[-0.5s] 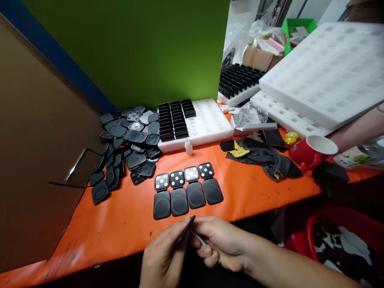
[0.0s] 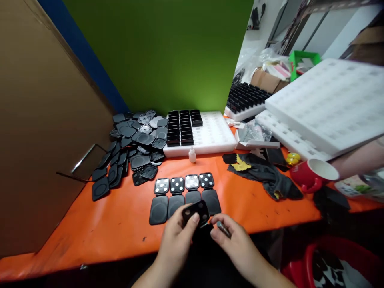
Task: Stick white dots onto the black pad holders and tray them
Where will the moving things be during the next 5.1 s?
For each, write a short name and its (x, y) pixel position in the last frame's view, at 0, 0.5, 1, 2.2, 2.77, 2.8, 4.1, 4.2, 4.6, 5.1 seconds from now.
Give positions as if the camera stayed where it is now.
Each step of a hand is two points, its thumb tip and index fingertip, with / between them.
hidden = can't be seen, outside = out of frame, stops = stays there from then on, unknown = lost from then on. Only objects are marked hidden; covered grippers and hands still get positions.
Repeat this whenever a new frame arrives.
black hinged pad holder: (198, 222) (225, 194) stops
black hinged pad holder: (148, 173) (148, 173) (148, 173) (163, 212) (182, 215) (182, 215) (193, 209) (195, 211) stops
thin metal rod tool: (223, 229) hidden hidden (205, 204) (204, 217) (204, 217) (197, 207) (198, 208) (200, 212) hidden
left hand: (199, 217)/(202, 209) (229, 215)/(226, 190) (184, 183)/(182, 170) (144, 189)/(147, 188) (177, 184)/(178, 184) (176, 184)/(178, 184) (191, 236)/(194, 200) (193, 236)/(194, 201) (196, 236)/(195, 204) (198, 230)/(193, 200)
right hand: (213, 228)/(212, 233) (229, 187)/(235, 193) (244, 180)/(241, 184) (201, 206)/(199, 207) (193, 216)/(197, 227) (193, 216)/(197, 227) (200, 208)/(197, 212) (200, 211)/(199, 216) (193, 220)/(199, 222) (196, 220)/(197, 227)

